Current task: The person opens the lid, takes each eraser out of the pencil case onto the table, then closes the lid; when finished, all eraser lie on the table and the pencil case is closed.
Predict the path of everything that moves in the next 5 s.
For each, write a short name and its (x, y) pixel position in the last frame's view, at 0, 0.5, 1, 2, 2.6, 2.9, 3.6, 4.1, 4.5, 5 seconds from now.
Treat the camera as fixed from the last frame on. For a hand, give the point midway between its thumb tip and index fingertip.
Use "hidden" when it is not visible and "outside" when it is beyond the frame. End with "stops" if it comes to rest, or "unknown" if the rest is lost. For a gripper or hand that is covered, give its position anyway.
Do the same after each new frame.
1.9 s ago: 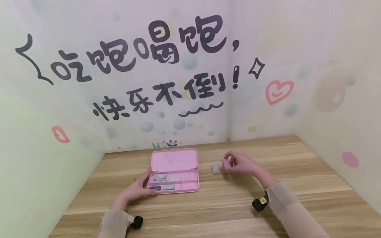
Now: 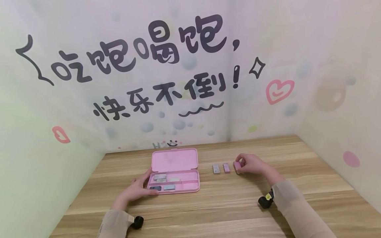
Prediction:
white eraser: (175, 179) (175, 179) (175, 179) (175, 179) (175, 179) (175, 179) (174, 179) (175, 178) (177, 170) (186, 166)
right hand: (236, 167) (235, 167) (231, 165) (184, 170) (177, 175) (175, 176) (173, 177) (173, 176) (178, 168) (186, 166)

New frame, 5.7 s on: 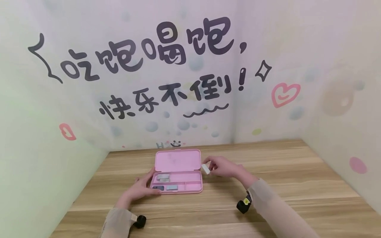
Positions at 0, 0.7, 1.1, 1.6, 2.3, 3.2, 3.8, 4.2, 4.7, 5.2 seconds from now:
white eraser: (206, 169) (224, 166) (235, 164) (245, 163) (249, 166) stops
right hand: (206, 168) (225, 167) (235, 164) (245, 163) (249, 166) (250, 168) (250, 169) (247, 164) (223, 164) (204, 169)

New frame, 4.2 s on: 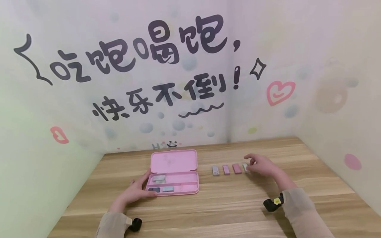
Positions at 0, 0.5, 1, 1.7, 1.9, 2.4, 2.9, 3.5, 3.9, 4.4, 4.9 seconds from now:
light blue eraser: (168, 189) (168, 189) (168, 189) (168, 189) (168, 189) (168, 189) (168, 189) (169, 185) (173, 178) (186, 175) (196, 174)
right hand: (244, 163) (219, 164) (199, 170) (174, 182) (171, 184) (169, 188) (168, 189) (169, 187) (174, 179) (185, 175) (195, 175)

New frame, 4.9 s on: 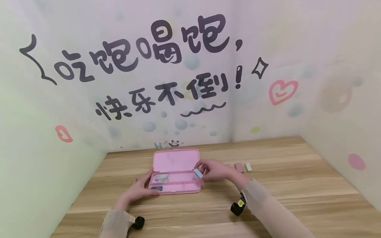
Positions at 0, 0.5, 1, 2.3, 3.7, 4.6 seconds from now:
light blue eraser: (198, 173) (209, 175) (216, 176) (220, 182) stops
right hand: (197, 174) (207, 176) (215, 178) (219, 183) (207, 175) (172, 171)

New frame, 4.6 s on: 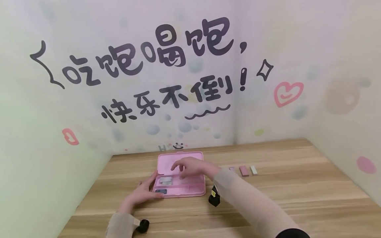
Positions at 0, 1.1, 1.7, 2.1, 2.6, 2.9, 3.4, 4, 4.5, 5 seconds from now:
gray-green eraser: (166, 179) (166, 179) (167, 180) (168, 180) (176, 175) (183, 173) (192, 169) (205, 172) (216, 174) (227, 179)
right hand: (176, 174) (166, 182) (167, 183) (167, 181) (176, 174) (182, 173) (191, 169) (204, 173) (214, 176) (226, 181)

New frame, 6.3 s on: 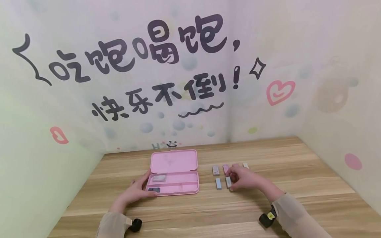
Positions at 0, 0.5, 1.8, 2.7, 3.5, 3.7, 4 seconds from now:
right hand: (228, 183) (228, 183) (199, 172) (163, 175) (159, 179) stops

